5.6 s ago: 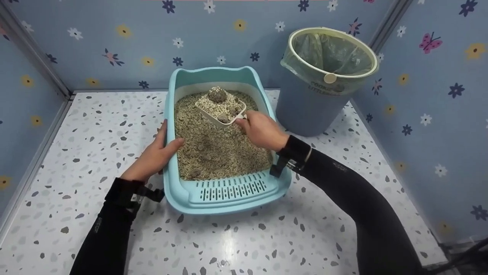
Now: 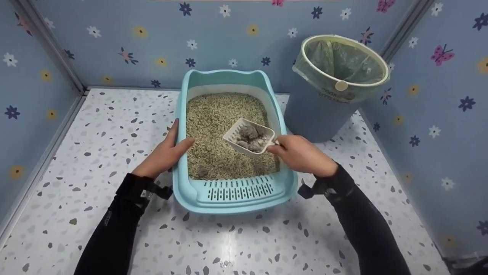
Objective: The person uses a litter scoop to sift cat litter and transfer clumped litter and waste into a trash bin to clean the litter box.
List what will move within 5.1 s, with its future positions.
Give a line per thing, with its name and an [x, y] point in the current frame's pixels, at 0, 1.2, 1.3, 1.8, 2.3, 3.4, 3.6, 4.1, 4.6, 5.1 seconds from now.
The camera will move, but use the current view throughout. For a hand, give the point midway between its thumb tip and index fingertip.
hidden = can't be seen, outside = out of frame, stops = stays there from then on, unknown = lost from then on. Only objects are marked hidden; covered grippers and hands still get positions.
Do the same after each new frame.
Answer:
white slotted litter scoop: hidden hidden [244, 133] [253, 142] [244, 133] [313, 52] [332, 47] [344, 57] [347, 58] [345, 47]
bunch of grey-brown litter clumps: hidden hidden [247, 132] [256, 141] [247, 133] [317, 50] [334, 45] [347, 56] [347, 60] hidden

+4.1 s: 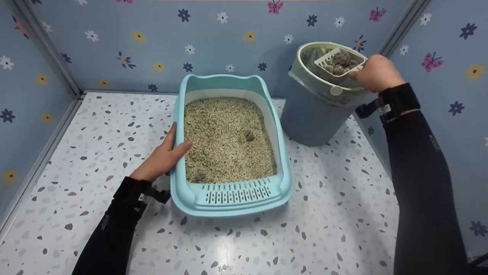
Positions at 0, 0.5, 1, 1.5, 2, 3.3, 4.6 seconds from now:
white slotted litter scoop: [339, 63] [342, 65] [339, 53] [318, 47] [256, 125] [260, 145] [237, 136]
small grey-brown litter clump: [249, 137] [249, 137] [249, 137] [249, 137] [249, 137] [249, 137] [235, 133]
right hand: [349, 74] [360, 72] [362, 60] [332, 65] [276, 122] [254, 121] [246, 118]

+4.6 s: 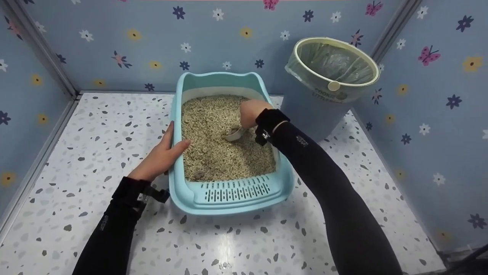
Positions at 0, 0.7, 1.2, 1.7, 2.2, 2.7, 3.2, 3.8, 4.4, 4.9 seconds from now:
white slotted litter scoop: [235, 134] [221, 129] [216, 126] [214, 124] [212, 123] [210, 120] [211, 111] [222, 110] [225, 111] [228, 113]
right hand: [244, 116] [230, 121] [223, 123] [221, 124] [219, 125] [220, 124] [220, 120] [232, 120] [236, 122] [239, 126]

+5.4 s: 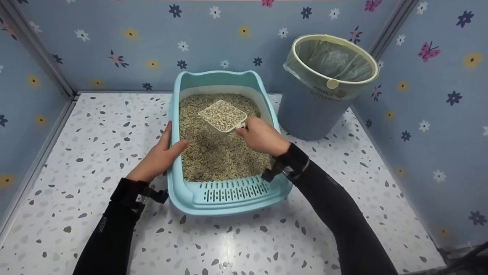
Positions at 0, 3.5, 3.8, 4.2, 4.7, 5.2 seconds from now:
white slotted litter scoop: [223, 116] [235, 134] [234, 136] [235, 130] [237, 132] [241, 128]
small grey-brown litter clump: hidden [231, 139] [232, 136] [238, 137] [236, 137] [240, 131]
right hand: [237, 131] [245, 144] [245, 145] [247, 146] [249, 146] [253, 140]

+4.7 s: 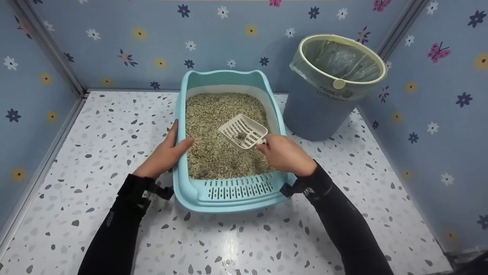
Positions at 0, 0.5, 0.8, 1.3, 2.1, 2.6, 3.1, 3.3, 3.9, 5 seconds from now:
white slotted litter scoop: [243, 131] [247, 127] [262, 101] [308, 53] [337, 49] [333, 47] [301, 49] [266, 83] [248, 152] [218, 161]
small grey-brown litter clump: [242, 136] [246, 130] [261, 105] [305, 57] [333, 59] hidden hidden hidden hidden hidden
right hand: [255, 145] [259, 139] [275, 116] [320, 71] [355, 66] [354, 58] [321, 68] [290, 93] [264, 135] [237, 151]

